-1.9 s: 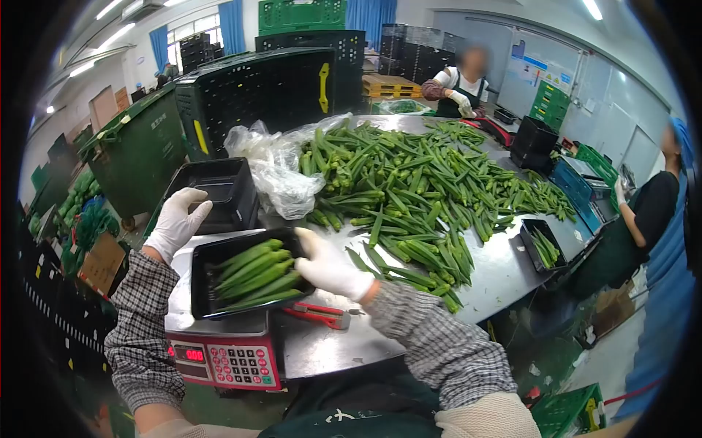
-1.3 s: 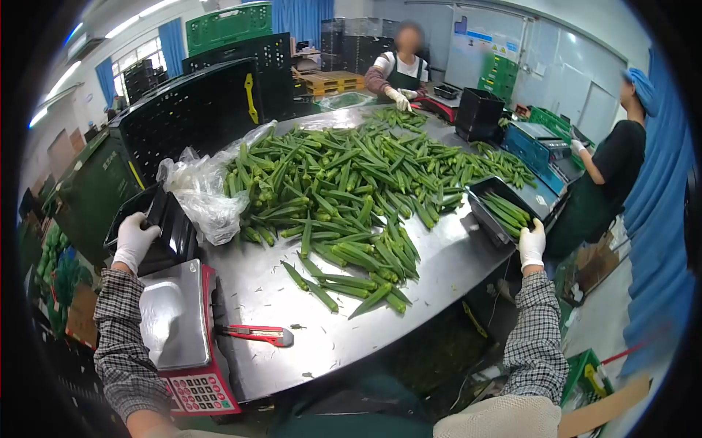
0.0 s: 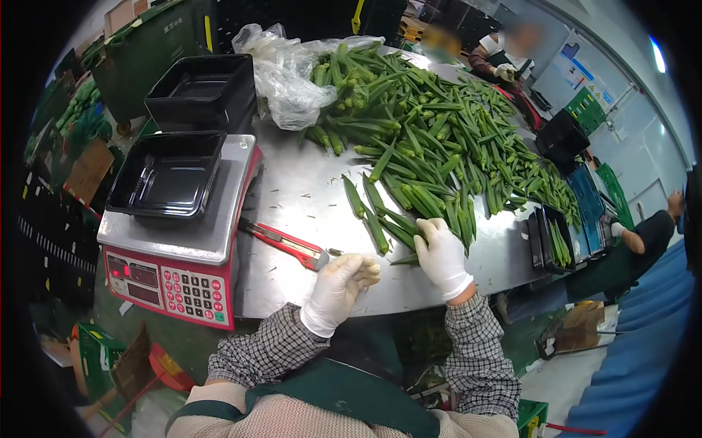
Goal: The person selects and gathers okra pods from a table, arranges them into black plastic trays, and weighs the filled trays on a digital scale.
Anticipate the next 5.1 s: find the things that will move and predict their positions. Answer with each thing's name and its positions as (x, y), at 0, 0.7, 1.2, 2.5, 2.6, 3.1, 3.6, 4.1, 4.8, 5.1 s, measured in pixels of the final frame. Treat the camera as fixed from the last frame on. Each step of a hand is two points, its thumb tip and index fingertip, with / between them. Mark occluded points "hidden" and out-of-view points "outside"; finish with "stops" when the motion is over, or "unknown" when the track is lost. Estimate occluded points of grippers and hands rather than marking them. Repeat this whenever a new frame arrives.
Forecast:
left hand: (354, 258)/(367, 261) (356, 258)/(374, 257) (356, 256)/(374, 258) (359, 268)/(370, 254) (362, 270)/(372, 254) (353, 260)/(380, 260) (361, 270)/(377, 257) (348, 267)/(380, 265) (364, 270)/(377, 256) (360, 268)/(375, 250)
right hand: (417, 237)/(420, 222) (408, 235)/(403, 218) (414, 227)/(413, 213) (384, 200)/(384, 190) (394, 196)/(389, 193) (386, 249)/(372, 240) (378, 196)/(373, 192) (389, 270)/(374, 258) (441, 211)/(451, 194) (434, 227)/(405, 227)

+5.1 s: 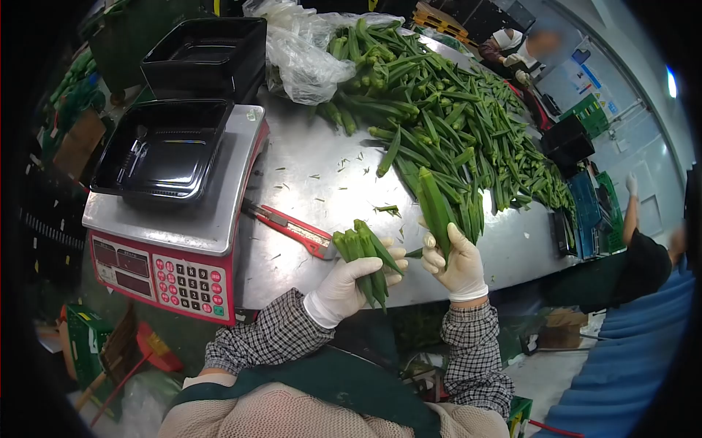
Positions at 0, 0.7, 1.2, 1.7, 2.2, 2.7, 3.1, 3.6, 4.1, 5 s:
bunch of okra pods: (365, 260) (375, 266) (384, 272) (371, 268) (344, 277) (349, 296) (92, 248) (178, 151) stops
bunch of okra pods: hidden hidden hidden hidden hidden hidden hidden hidden (439, 269) (413, 285)
left hand: (376, 262)/(390, 241) (387, 273)/(396, 254) (394, 282)/(404, 257) (382, 278)/(395, 254) (346, 276)/(364, 258) (346, 305)/(373, 277) (142, 311)/(125, 164) (167, 140)/(195, 61) (430, 300)/(442, 267) (419, 276)/(432, 282)
right hand: (454, 223)/(423, 219) (395, 290)/(410, 255) (399, 273)/(406, 251) (418, 244)/(416, 226) (394, 228)/(394, 216) (378, 322)/(364, 302) (384, 306)/(387, 270) (483, 274)/(487, 256) (450, 279)/(450, 264) (444, 269)/(437, 268)

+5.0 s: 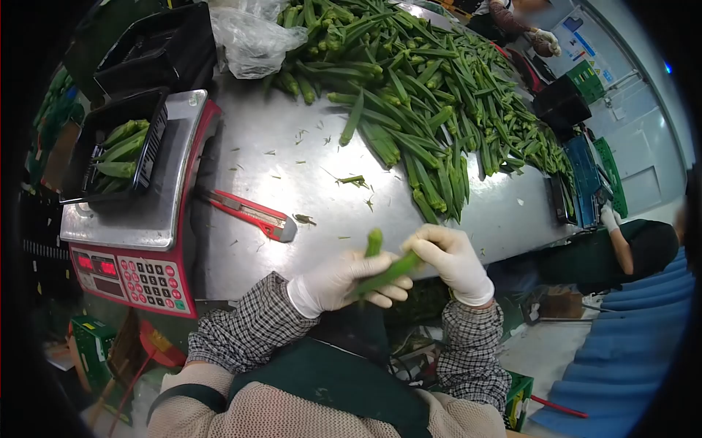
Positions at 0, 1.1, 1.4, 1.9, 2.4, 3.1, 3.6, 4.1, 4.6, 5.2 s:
bunch of okra pods: (378, 266) (338, 240) (339, 244) (342, 246) (347, 242) (352, 248) (356, 242) (360, 241) stops
left hand: (383, 257)/(402, 262) (355, 243)/(369, 221) (349, 229)/(371, 225) (367, 247)/(379, 234) (366, 249)/(383, 237) (355, 234)/(380, 230) (360, 241)/(377, 234) (364, 241)/(377, 230) stops
right hand: (413, 247)/(406, 245) (458, 194)/(455, 192) (461, 202)/(447, 201) (424, 176)/(427, 162) (418, 185)/(420, 169) (447, 209)/(429, 204) (475, 249)/(463, 254) (453, 202)/(459, 199) (478, 230)/(487, 223) (465, 223)/(472, 208)

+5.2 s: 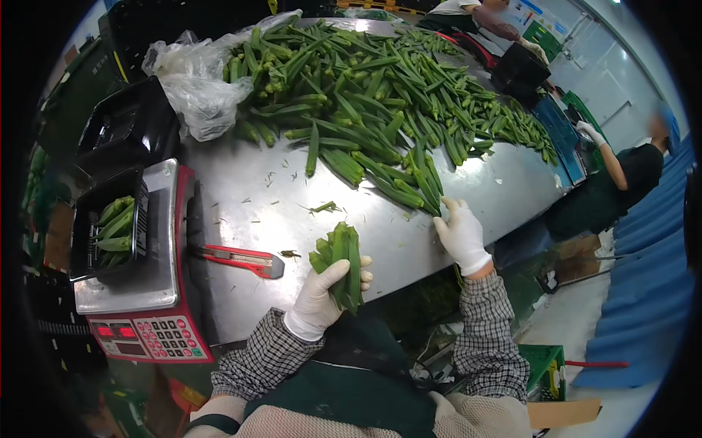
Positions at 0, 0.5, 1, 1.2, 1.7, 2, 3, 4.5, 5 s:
bunch of okra pods: (339, 264) (342, 262) (340, 263) (337, 261) (336, 256) (314, 273) (115, 223) stops
curved okra pod: hidden hidden hidden hidden hidden hidden hidden (397, 206) (305, 238)
left hand: (343, 263)/(354, 246) (346, 262)/(356, 248) (344, 263)/(355, 248) (340, 260)/(355, 248) (320, 254)/(345, 236) (329, 278)/(335, 254) (38, 228)/(40, 196) (273, 360)/(272, 341) (337, 335)/(343, 297)
right hand: (441, 218)/(445, 202) (375, 173)/(387, 167) (406, 149)/(397, 148) (422, 171)/(387, 175) (364, 254)/(359, 240) (339, 300)/(333, 264) (350, 271)/(341, 264) (425, 216)/(404, 232) (360, 246)/(330, 256)

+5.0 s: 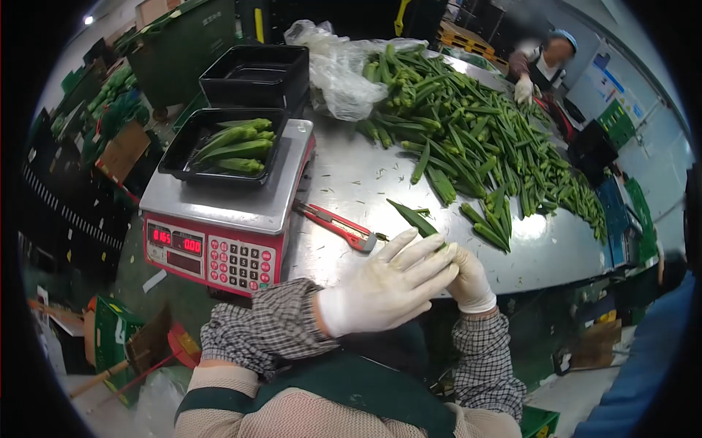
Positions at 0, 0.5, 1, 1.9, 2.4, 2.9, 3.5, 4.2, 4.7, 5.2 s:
curved okra pod: (417, 221) (440, 227) (426, 218) (394, 199) (335, 169) (401, 215) hidden hidden hidden hidden
long okra pod: hidden hidden hidden hidden hidden hidden hidden (461, 194) (431, 205) (418, 212)
left hand: (424, 300)/(449, 263) (391, 285)/(397, 239) (385, 263)/(387, 209) (368, 284)/(369, 267) (378, 291)/(377, 280) (374, 289)/(363, 285) (391, 284)/(387, 278) (389, 284)/(388, 277) (414, 276)/(415, 262) (420, 277)/(414, 271)
right hand: (458, 240)/(429, 242) (468, 247)/(451, 264) unknown

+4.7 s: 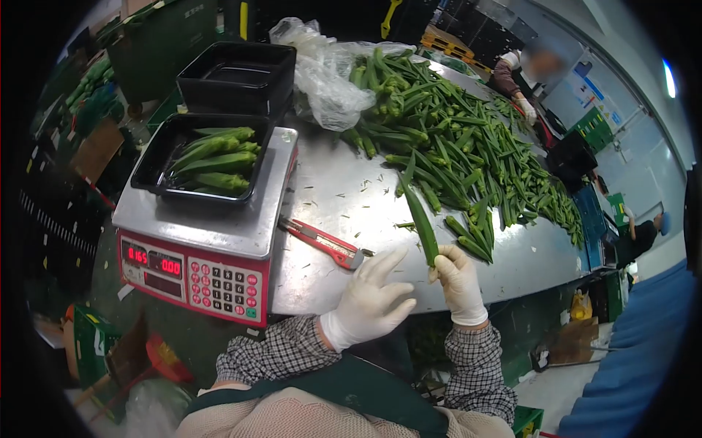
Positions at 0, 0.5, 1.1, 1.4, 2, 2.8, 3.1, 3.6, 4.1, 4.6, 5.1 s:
black plastic tray: (203, 158) (203, 158) (203, 158) (203, 158) (203, 158) (479, 201) (542, 257) (550, 252) stops
black plastic tray: (237, 72) (237, 72) (237, 72) (237, 72) (237, 72) (237, 72) (237, 72) (235, 53) (193, 165) (183, 169) (183, 169)
bunch of okra pods: (214, 163) (214, 163) (214, 163) (214, 163) (214, 163) (479, 206) (543, 264) (550, 258) stops
bunch of okra pods: (217, 158) (217, 158) (217, 158) (217, 158) (217, 158) (481, 203) (544, 263) (551, 258) stops
long okra pod: (420, 222) (409, 231) (396, 216) (345, 179) (189, 186) hidden hidden hidden hidden hidden hidden
left hand: (408, 298)/(409, 285) (414, 300)/(409, 295) (383, 297)/(377, 294) (374, 300)/(368, 297) (374, 302)/(363, 300) (335, 356)/(345, 335) (263, 75)/(260, 49) (274, 67)/(258, 55) (279, 206)/(279, 124) (431, 84)/(421, 67) (441, 79)/(411, 66)
right hand: (437, 257)/(430, 253) (430, 269)/(439, 256) (423, 249)/(429, 238) (382, 216)/(383, 201) (273, 151)/(273, 146) (513, 247)/(503, 244) (548, 287)/(543, 286) (507, 284)/(512, 279) (507, 275)/(516, 267) (503, 274)/(511, 268) (505, 275)/(507, 269)

